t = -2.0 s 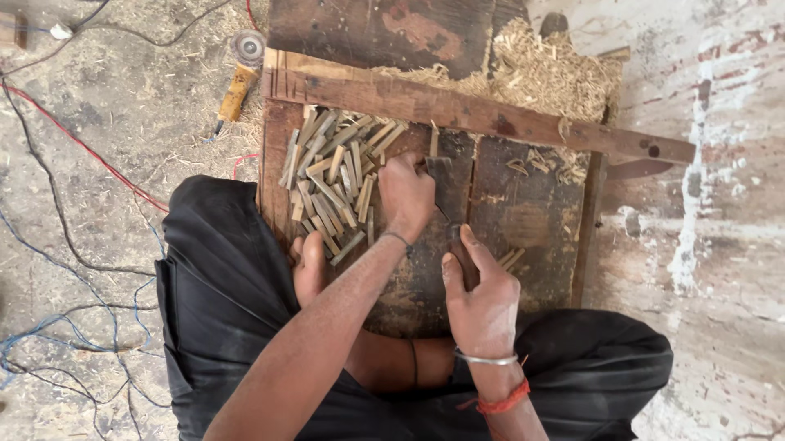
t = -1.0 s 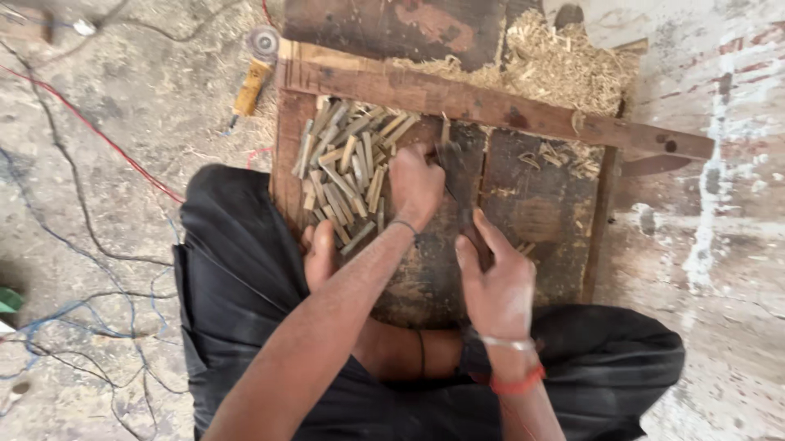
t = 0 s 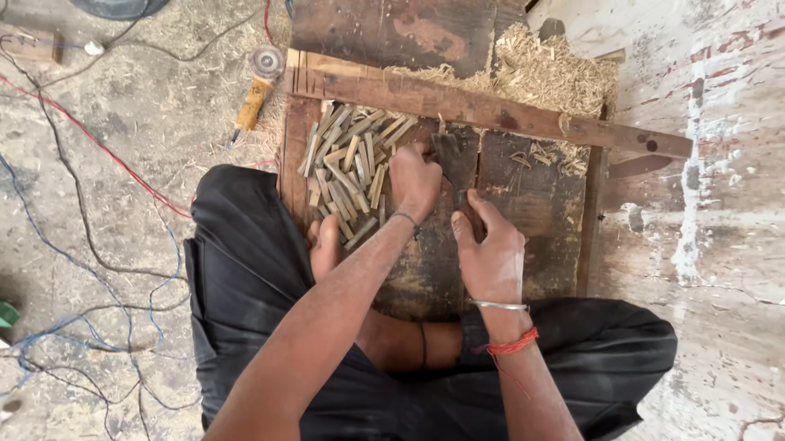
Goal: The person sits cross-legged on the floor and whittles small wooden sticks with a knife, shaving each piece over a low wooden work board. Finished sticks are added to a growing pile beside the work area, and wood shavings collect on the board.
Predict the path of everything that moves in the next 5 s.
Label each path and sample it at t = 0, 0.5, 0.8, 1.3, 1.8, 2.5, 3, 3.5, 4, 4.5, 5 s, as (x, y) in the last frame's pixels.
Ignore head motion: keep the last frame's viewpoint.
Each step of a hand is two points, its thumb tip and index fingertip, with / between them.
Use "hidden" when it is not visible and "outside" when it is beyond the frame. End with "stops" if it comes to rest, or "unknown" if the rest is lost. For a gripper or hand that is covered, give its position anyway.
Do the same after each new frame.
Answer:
wide-bladed knife with dark wooden handle: (464, 196) (462, 213) (457, 199) (463, 212) (460, 202) (464, 201) (469, 204) (470, 192) (467, 190) (468, 205) (467, 184)
left hand: (428, 167)/(434, 155) (429, 165)/(434, 153) (428, 170)/(433, 154) (432, 171)/(437, 156) (430, 167)/(439, 156) (436, 170)/(442, 157) (432, 167)/(439, 149) (437, 174)/(443, 169) (439, 167)/(443, 161) (433, 170)/(437, 160) (439, 167)/(446, 163)
right hand: (463, 216)/(476, 191) (464, 233)/(470, 211) (458, 216)/(463, 198) (462, 226)/(470, 205) (465, 213)/(472, 195) (467, 215)/(470, 197) (466, 209)/(467, 192) (470, 209)/(471, 194) (475, 206)/(474, 191) (467, 211)/(468, 194) (469, 197)/(471, 185)

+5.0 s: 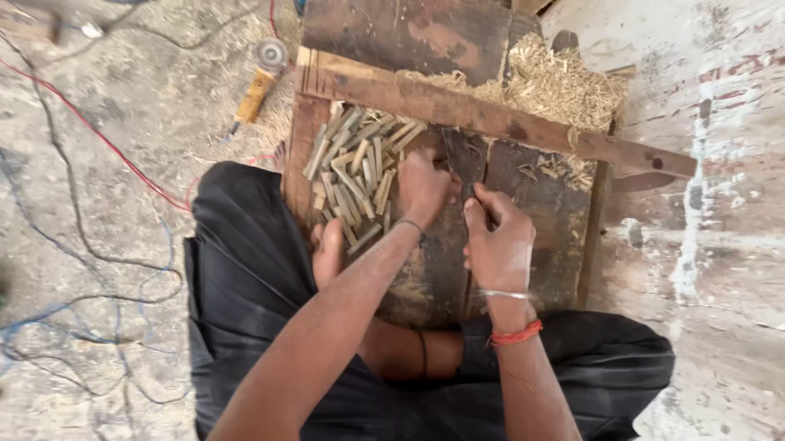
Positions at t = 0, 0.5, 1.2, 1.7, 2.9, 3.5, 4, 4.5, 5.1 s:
wide-bladed knife with dark wooden handle: (469, 194) (502, 219) (459, 209) (463, 209) (468, 216) stops
left hand: (439, 172)/(447, 169) (446, 160)/(451, 155) (434, 150)/(434, 142) (434, 152)/(439, 156) (432, 170)/(443, 159) (435, 169)/(444, 159) (433, 170)/(443, 157) (428, 169)/(437, 159) (427, 168)/(434, 160)
right hand: (470, 206)/(473, 194) (511, 224)/(516, 207) (473, 223)/(471, 206) (474, 222)/(471, 206) (473, 231)/(472, 214) (476, 235)/(474, 220) (480, 235)/(477, 221) (474, 228)/(472, 215) (470, 235)/(469, 218)

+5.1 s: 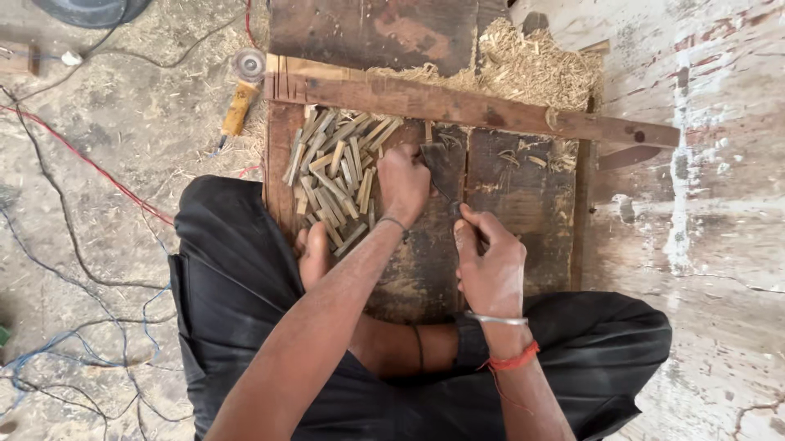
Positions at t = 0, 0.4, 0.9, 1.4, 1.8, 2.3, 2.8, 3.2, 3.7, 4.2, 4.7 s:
wide-bladed knife with dark wooden handle: (455, 211) (454, 209) (453, 200) (455, 202) (454, 193) (453, 196) (449, 183) (474, 203) (440, 205) (445, 206) (453, 210)
left hand: (416, 163)/(423, 155) (417, 166)/(424, 155) (417, 170)/(427, 165) (420, 163)/(424, 151) (421, 167)/(431, 159) (418, 165)/(427, 154) (424, 162)/(429, 155) (430, 150)/(433, 153) (410, 163)/(417, 156) (416, 160)/(423, 156) (422, 156)/(425, 160)
right hand: (460, 226)/(459, 210) (458, 221)/(455, 210) (458, 217)/(456, 206) (460, 203)/(457, 193) (463, 211)/(460, 200) (454, 204)/(454, 192) (453, 194)/(453, 184) (485, 215)/(485, 203) (444, 219)/(447, 206) (450, 221)/(453, 207) (456, 225)/(457, 211)

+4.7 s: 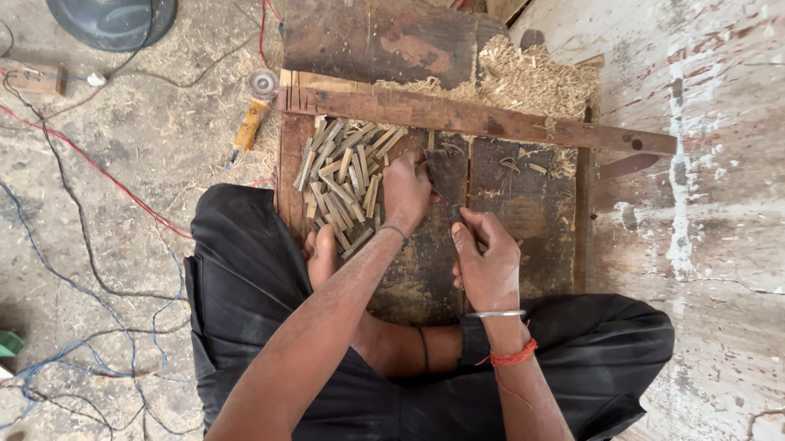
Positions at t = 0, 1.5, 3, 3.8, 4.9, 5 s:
wide-bladed knife with dark wooden handle: (455, 214) (461, 203) (448, 184) (540, 209) (522, 206) (522, 205)
small wooden stick: (430, 145) (435, 144) hidden (478, 209) (497, 241) (497, 241)
left hand: (426, 165)/(429, 169) (428, 180)/(437, 172) (426, 170)/(434, 165) (463, 213)/(463, 209) (385, 149)/(382, 145) (385, 146)/(383, 147)
right hand: (458, 228)/(460, 215) (464, 211)/(462, 203) (452, 193)/(454, 188) (558, 223)/(551, 209) (535, 221)/(531, 208) (534, 221)/(530, 207)

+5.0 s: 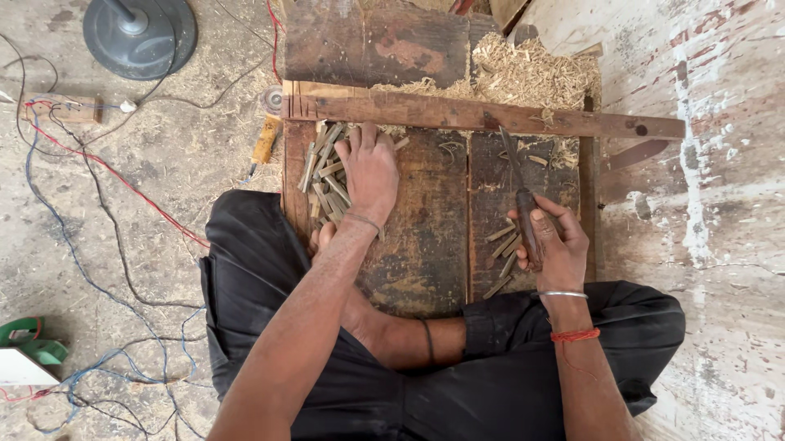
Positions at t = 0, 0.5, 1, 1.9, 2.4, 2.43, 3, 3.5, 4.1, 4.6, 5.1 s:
wide-bladed knife with dark wooden handle: (524, 196) (527, 194) (517, 196) (473, 211) (474, 204) (473, 204) (468, 215) (471, 223) (471, 212) (468, 215) (467, 203)
small wooden stick: (399, 145) (420, 151) (441, 158) (445, 149) (446, 142) (445, 142) (448, 146) (448, 149) (448, 144) stops
left hand: (387, 147)/(386, 148) (462, 164)/(470, 160) (438, 165)/(433, 164) (441, 169)/(437, 163) (442, 167)/(438, 159) (441, 167)/(438, 159) (441, 168)/(435, 163) (435, 169)/(432, 166) (436, 172)/(434, 164) (431, 171)/(430, 164) (437, 167)/(434, 162)
right hand: (536, 211)/(532, 198) (541, 210)/(537, 198) (530, 212)/(528, 199) (481, 225)/(482, 212) (478, 221)/(480, 207) (477, 222)/(480, 207) (469, 235)/(472, 220) (470, 241)/(476, 227) (472, 232)/(476, 220) (470, 230)/(476, 215) (469, 221)/(473, 209)

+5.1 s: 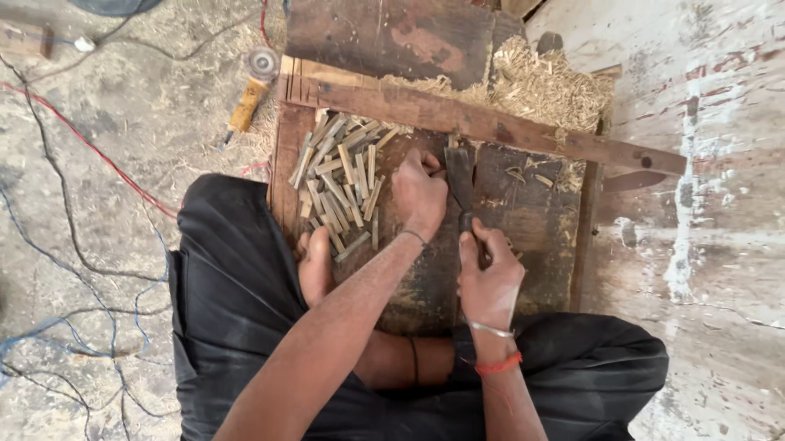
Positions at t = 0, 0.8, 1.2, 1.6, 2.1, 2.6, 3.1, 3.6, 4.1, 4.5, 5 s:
wide-bladed knife with dark wooden handle: (466, 219) (464, 202) (471, 232) (468, 222) (468, 218) (468, 204) (466, 200) (468, 199) (471, 220) (469, 218) (466, 196)
right hand: (467, 239)/(471, 226) (464, 223)/(468, 215) (468, 245)/(470, 235) (468, 236)/(473, 225) (468, 234)/(472, 227) (468, 223)/(470, 215) (467, 211)/(469, 204) (469, 213)/(470, 206) (468, 231)/(469, 221) (467, 223)/(470, 214) (466, 207)/(469, 201)

